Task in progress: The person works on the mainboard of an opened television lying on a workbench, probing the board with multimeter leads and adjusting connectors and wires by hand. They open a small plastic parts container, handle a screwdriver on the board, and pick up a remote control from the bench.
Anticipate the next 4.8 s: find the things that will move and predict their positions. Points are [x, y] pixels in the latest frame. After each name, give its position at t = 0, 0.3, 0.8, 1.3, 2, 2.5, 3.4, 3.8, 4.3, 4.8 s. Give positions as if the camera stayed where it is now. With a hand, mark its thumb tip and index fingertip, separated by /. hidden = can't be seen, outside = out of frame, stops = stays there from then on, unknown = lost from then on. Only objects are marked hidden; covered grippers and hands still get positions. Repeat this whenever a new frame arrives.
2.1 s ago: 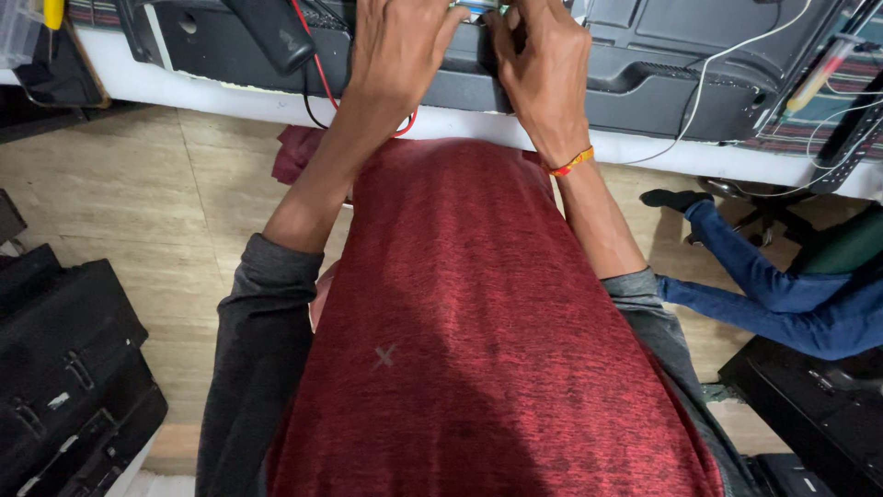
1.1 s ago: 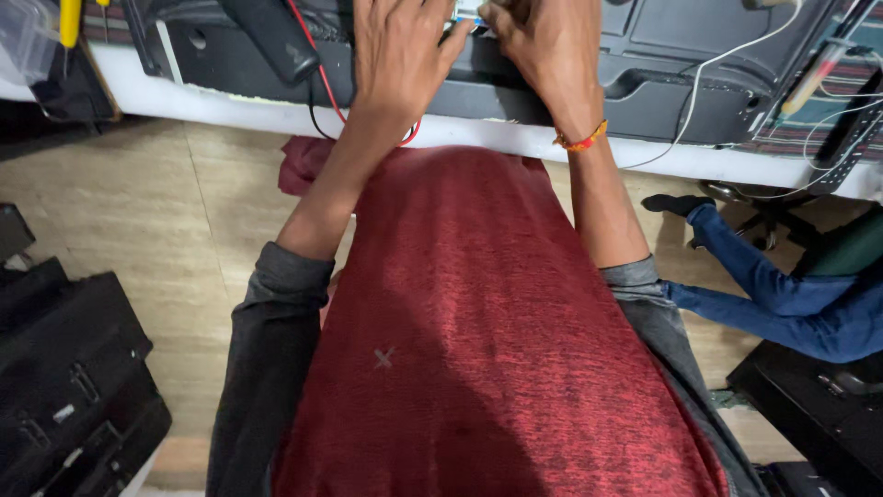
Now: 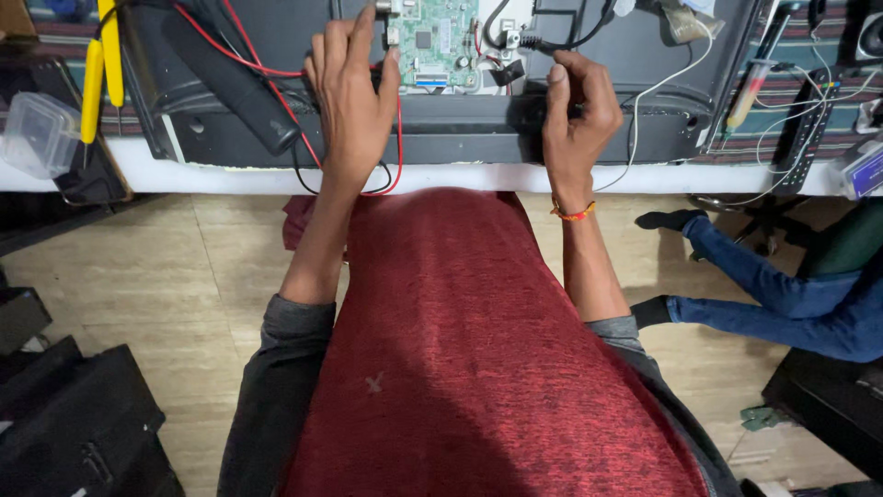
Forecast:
left hand: [392, 56]/[371, 7] [386, 61]/[373, 6] [318, 44]/[321, 17] [361, 146]/[356, 125] [327, 108]/[310, 124] [367, 117]/[358, 108] [426, 105]/[417, 94] [391, 94]/[392, 80] [411, 80]/[368, 11] [415, 65]/[364, 2]
right hand: [561, 66]/[561, 59] [554, 70]/[554, 60] [616, 84]/[606, 62] [614, 72]/[603, 53] [600, 53]/[588, 42] [604, 85]/[597, 68] [562, 81]/[554, 69] [558, 80]/[550, 67] [557, 77]/[549, 66] [567, 72]/[557, 61]

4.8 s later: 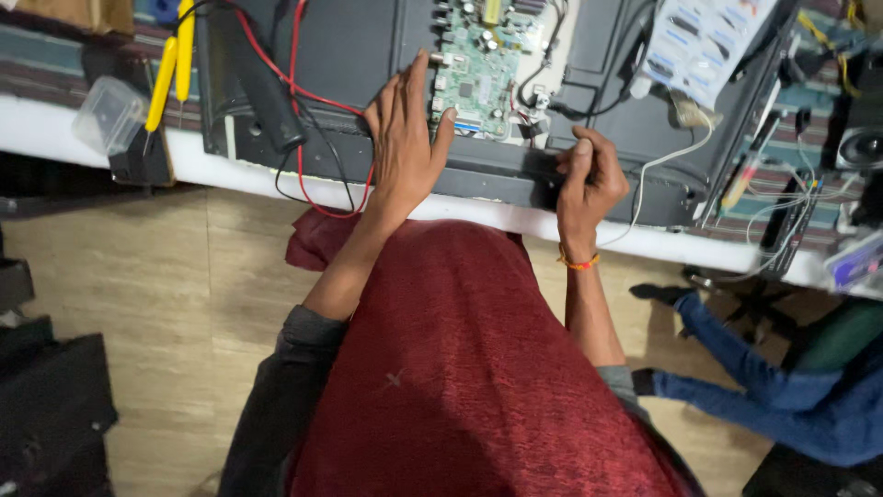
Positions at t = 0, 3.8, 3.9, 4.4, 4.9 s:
blue and white blister pack card: [704, 44] [704, 44] [704, 44] [704, 44] [793, 96]
left hand: [452, 112]/[420, 53] [193, 68]/[131, 30] [199, 73]/[129, 31] [189, 54]/[124, 15] [294, 90]/[283, 63]
right hand: [586, 140]/[578, 129] [596, 122]/[588, 112] [595, 124]/[587, 112] [605, 155]/[600, 139] [722, 186]/[717, 183]

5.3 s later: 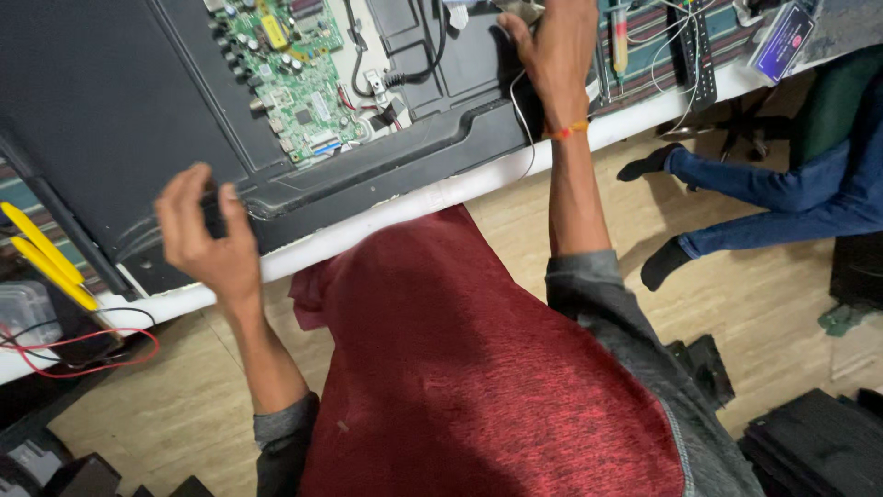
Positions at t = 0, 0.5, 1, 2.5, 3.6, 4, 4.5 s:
white earphone cable: [515, 90] [515, 90] [515, 90] [518, 328] [515, 312] [566, 278] [543, 288]
blue and white blister pack card: outside outside [712, 4] stops
left hand: [223, 190]/[203, 172] [314, 192]/[299, 174] [374, 187]/[364, 164] [535, 330]/[540, 326] [564, 334]/[568, 324] [559, 306]/[578, 310] [552, 307]/[569, 310]
right hand: [506, 19]/outside outside [575, 22]/outside [556, 328]/[549, 318] [548, 324]/[540, 315] [539, 286]/[530, 274] [537, 268]/[536, 270]

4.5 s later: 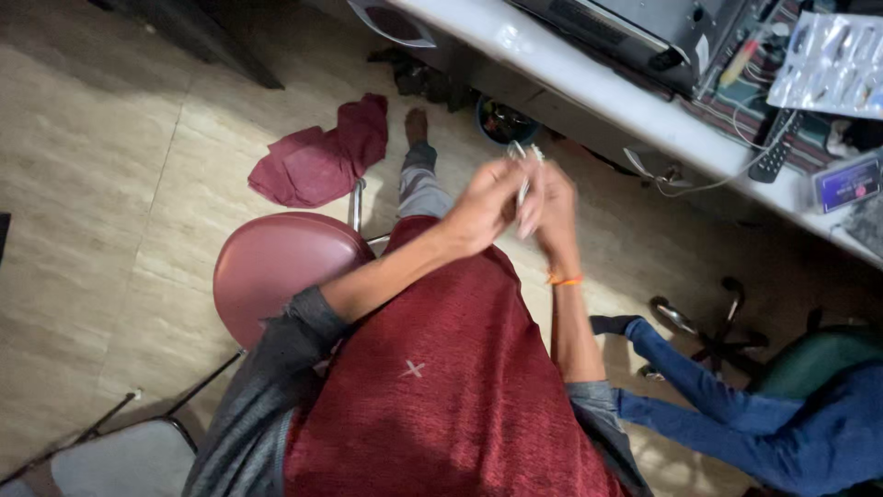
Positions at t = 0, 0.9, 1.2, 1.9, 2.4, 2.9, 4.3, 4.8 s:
white earphone cable: [524, 168] [513, 181] [519, 184] [472, 172] [433, 160] outside outside outside
left hand: [527, 165]/[535, 193] [533, 184]/[528, 209] [529, 158]/[520, 202] [486, 183]/[492, 185] [418, 126]/[431, 156] outside outside unknown
right hand: [523, 178]/[520, 184] [553, 197]/[554, 194] [554, 173]/[536, 157] [498, 188]/[496, 155] [464, 154]/[447, 134] outside outside outside

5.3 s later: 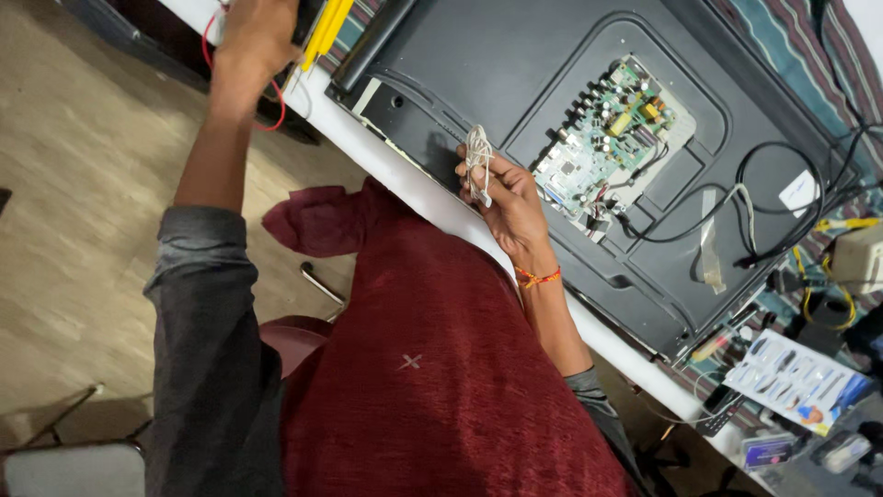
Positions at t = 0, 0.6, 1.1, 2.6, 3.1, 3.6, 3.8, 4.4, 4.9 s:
white earphone cable: [477, 162] [519, 116] [547, 125] [519, 137] [494, 147] [493, 152] [478, 160] [514, 186] [548, 195]
small clear plastic container: hidden [408, 51] [500, 141] [480, 170] [479, 166] [483, 170] [477, 177] [500, 206] [528, 212]
right hand: [474, 169]/[461, 150] [511, 124]/[505, 98] [540, 135]/[552, 105] [529, 164]/[544, 130] [502, 173]/[525, 132] [515, 168]/[517, 156] [506, 182]/[501, 170] [531, 208]/[550, 187] [548, 225]/[572, 204]

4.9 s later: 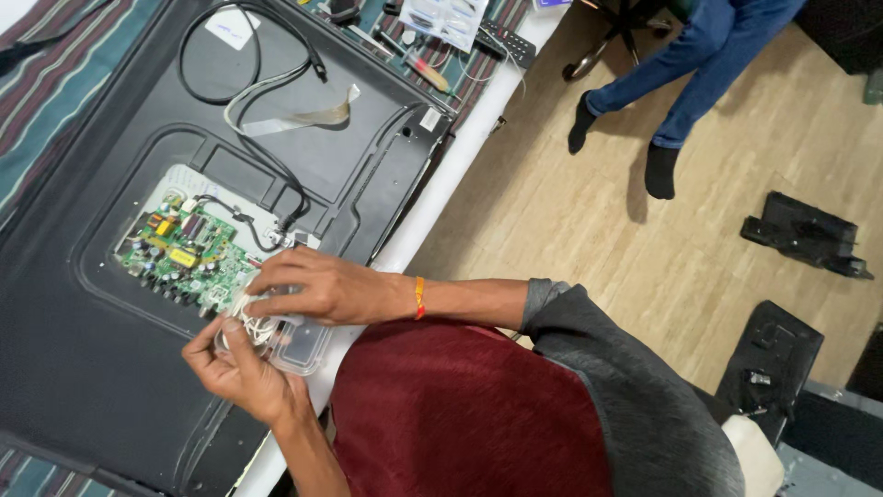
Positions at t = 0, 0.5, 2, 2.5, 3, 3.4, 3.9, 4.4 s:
white earphone cable: [254, 323] [269, 319] [264, 281] [264, 291] [277, 292] [274, 295] [267, 294] [285, 283]
small clear plastic container: [276, 338] [285, 333] [299, 307] [301, 306] [309, 309] [307, 310] [299, 308] [314, 300]
left hand: [229, 323]/[220, 325] [245, 316]/[238, 313] [266, 294]/[248, 288] [275, 289]/[255, 283] [253, 295]/[258, 281] [256, 298]/[253, 287] [248, 308]/[245, 297] [266, 297]/[264, 279]
right hand: [284, 319]/[250, 313] [288, 340]/[270, 322] [287, 305]/[270, 298] [288, 283]/[258, 273] [294, 300]/[265, 282] [296, 304]/[254, 284] [297, 299]/[259, 263] [286, 277]/[283, 256]

